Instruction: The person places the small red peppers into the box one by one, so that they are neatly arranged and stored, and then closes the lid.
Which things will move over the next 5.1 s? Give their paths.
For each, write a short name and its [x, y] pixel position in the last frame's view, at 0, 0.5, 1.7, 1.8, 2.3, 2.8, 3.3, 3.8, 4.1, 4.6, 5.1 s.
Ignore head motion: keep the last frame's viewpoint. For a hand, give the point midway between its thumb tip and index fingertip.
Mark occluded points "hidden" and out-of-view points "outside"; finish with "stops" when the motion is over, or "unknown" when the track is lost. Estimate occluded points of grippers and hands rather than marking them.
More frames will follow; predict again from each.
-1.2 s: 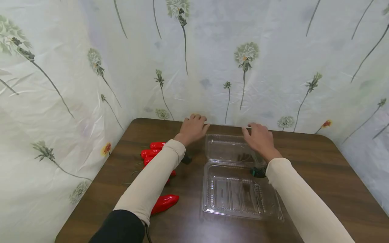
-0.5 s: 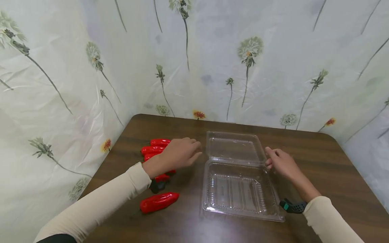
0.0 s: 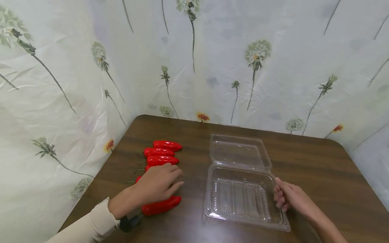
small red pepper: [161, 206] [162, 204] [190, 185] [199, 182] [231, 182] [242, 183] [246, 187] [244, 189] stops
left hand: [190, 180] [182, 197] [206, 183] [213, 180] [243, 180] [255, 182] [258, 186] [256, 189] [255, 190] [254, 190] [254, 186]
right hand: [279, 183] [283, 197] [279, 199] stops

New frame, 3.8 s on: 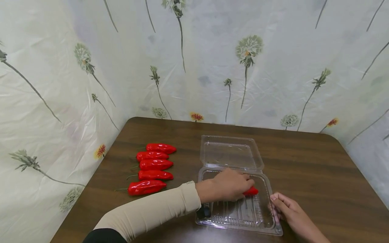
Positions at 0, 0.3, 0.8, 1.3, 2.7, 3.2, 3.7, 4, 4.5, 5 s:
left hand: [252, 189] [251, 190] [250, 190] [250, 186] [191, 181] [169, 182] stops

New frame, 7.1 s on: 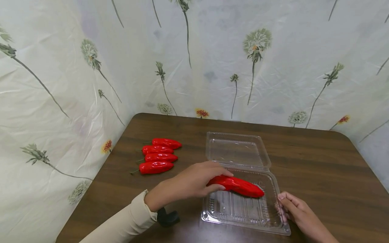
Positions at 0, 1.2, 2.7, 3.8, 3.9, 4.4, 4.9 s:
small red pepper: [219, 182] [243, 199] [243, 196] [242, 195] stops
left hand: [234, 181] [256, 197] [257, 195] [254, 194] [254, 194] [250, 185] [239, 178]

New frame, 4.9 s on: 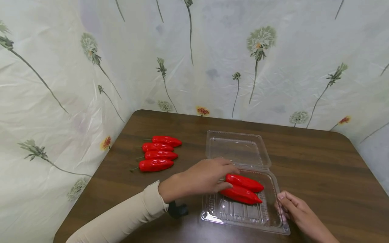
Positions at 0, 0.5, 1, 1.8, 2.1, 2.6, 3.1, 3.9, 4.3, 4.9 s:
small red pepper: [156, 165] [156, 165] [156, 165] [156, 164] [156, 164] [157, 167] [157, 169] [165, 169] [173, 169] [190, 173]
left hand: [241, 178] [216, 167] [196, 163] [174, 160] [171, 162] [172, 167] [172, 168] [180, 168] [187, 169] [202, 173]

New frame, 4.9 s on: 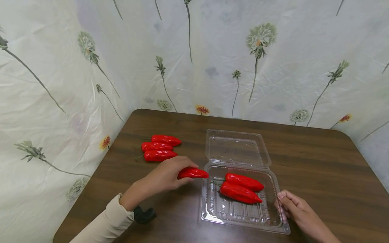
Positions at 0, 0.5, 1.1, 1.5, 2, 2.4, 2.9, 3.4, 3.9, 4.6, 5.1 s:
small red pepper: [190, 173] [208, 179] [234, 195] [244, 205] [246, 210] [244, 213] stops
left hand: [202, 173] [221, 179] [245, 194] [253, 203] [256, 209] [253, 213] [253, 214] [254, 212] [253, 208] [236, 190] [220, 176]

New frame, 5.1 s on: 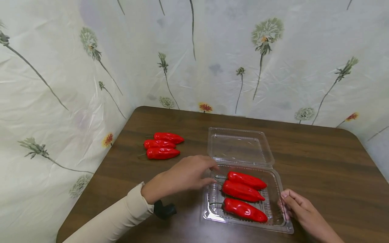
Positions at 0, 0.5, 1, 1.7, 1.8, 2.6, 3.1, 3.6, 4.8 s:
small red pepper: [163, 153] [163, 153] [163, 153] [162, 155] [162, 156] [163, 157] [168, 157] [174, 158] [203, 164]
left hand: [223, 175] [198, 162] [184, 155] [181, 156] [181, 157] [182, 158] [186, 158] [191, 159] [218, 165]

